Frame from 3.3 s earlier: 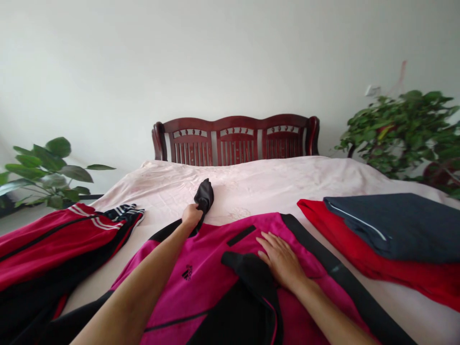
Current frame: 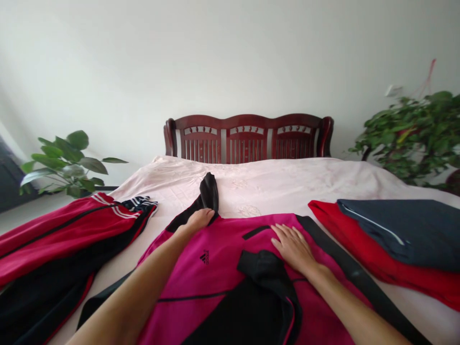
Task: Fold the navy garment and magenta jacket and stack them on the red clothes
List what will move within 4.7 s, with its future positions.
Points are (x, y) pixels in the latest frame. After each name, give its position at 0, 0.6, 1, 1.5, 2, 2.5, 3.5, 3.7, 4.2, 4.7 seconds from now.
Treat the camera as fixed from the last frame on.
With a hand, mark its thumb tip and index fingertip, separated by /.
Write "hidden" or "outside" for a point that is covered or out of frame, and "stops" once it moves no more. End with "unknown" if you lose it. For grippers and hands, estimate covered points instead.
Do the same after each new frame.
magenta jacket with black sleeves: (230, 287) (231, 292) (234, 300) (232, 322) (223, 325) (226, 338) (240, 334) outside (234, 321) (232, 294)
left hand: (216, 221)/(213, 215) (203, 286)/(209, 259) (163, 330)/(178, 295) outside outside outside unknown
right hand: (274, 239)/(272, 226) (279, 242)/(279, 228) (334, 314)/(327, 280) outside/(329, 344) outside (273, 322)/(273, 280) outside outside (409, 281)/(381, 283) (347, 237)/(332, 238)

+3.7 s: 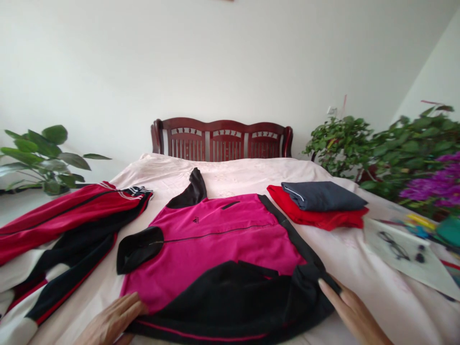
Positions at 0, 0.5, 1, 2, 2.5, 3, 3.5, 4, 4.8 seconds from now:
magenta jacket with black sleeves: (219, 249) (215, 232) (213, 231) (214, 232) stops
left hand: (122, 326)/(137, 310) (142, 250)/(144, 244) (153, 241)/(155, 241) (144, 264)/(152, 261) (162, 261)/(171, 254) (166, 257)/(170, 254) (168, 262)/(172, 260) (215, 241)/(218, 229) (202, 252)/(210, 235)
right hand: (318, 282)/(312, 273) (289, 206)/(285, 214) (275, 197)/(271, 201) (291, 214)/(290, 209) (291, 218)/(293, 221) unknown

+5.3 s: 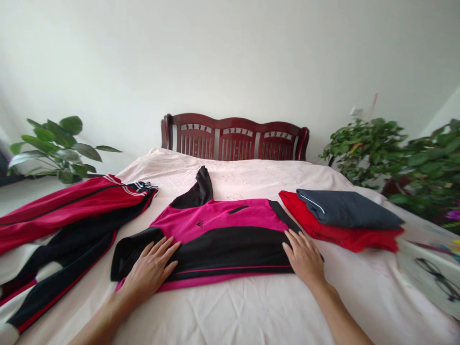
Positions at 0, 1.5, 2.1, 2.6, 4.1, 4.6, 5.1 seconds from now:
left hand: (175, 261)/(181, 243) (175, 261)/(180, 244) (176, 261)/(180, 244) (175, 261)/(180, 244) (175, 260)/(180, 243) (169, 281)/(184, 262) (147, 272)/(176, 255)
right hand: (286, 243)/(285, 230) (288, 242)/(287, 232) (288, 242)/(287, 232) (288, 242)/(287, 232) (288, 243)/(287, 232) (297, 260)/(290, 240) (311, 258)/(286, 245)

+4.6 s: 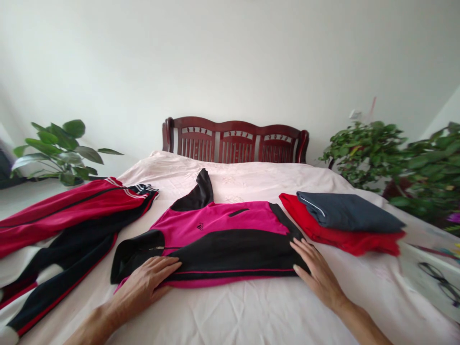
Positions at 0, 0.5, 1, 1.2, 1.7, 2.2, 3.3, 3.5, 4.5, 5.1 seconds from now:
magenta jacket with black sleeves: (221, 241) (223, 239) (223, 258) (223, 259) (222, 261) (222, 262) (222, 263) (221, 263) (219, 264) (213, 263)
left hand: (168, 283)/(184, 264) (147, 274)/(176, 258) (145, 299)/(164, 283) (182, 267)/(186, 256) (194, 296)/(199, 300) (203, 276)/(212, 268) (206, 250)/(203, 248) (202, 249)/(208, 243) (205, 280)/(214, 255) (101, 322)/(124, 301)
right hand: (297, 263)/(290, 242) (311, 261)/(286, 248) (330, 310)/(298, 282) (287, 262)/(276, 249) (270, 264)/(264, 264) (273, 265)/(268, 267) (251, 323)/(248, 326) (292, 282)/(285, 270) (270, 263)/(267, 245) (265, 266)/(264, 249)

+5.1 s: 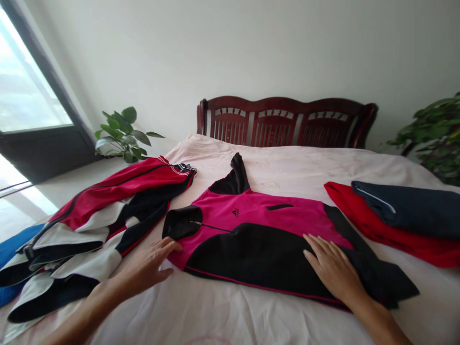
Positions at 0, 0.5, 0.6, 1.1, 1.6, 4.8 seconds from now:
left hand: (168, 263)/(182, 253) (180, 238)/(184, 238) (181, 241)/(186, 236) (172, 247)/(185, 235) (195, 236)/(198, 235) (228, 192)/(225, 197)
right hand: (307, 253)/(305, 237) (306, 253)/(305, 237) (306, 253)/(305, 237) (309, 248)/(308, 235) (316, 241)/(315, 240) (292, 227)/(283, 225)

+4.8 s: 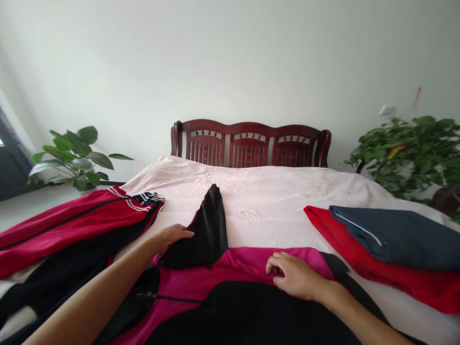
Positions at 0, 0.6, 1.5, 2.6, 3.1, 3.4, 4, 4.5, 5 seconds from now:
magenta jacket with black sleeves: (237, 302) (237, 304) (238, 316) (239, 312) (239, 314) (239, 315) (239, 316) (239, 317) (242, 318)
left hand: (198, 234)/(195, 240) (194, 247)/(202, 245) (197, 251)/(199, 255) (187, 251)/(180, 258) (187, 251)/(178, 261) (183, 252)/(182, 254) (179, 255)/(188, 255) (169, 263)/(180, 267) (241, 303)/(241, 273)

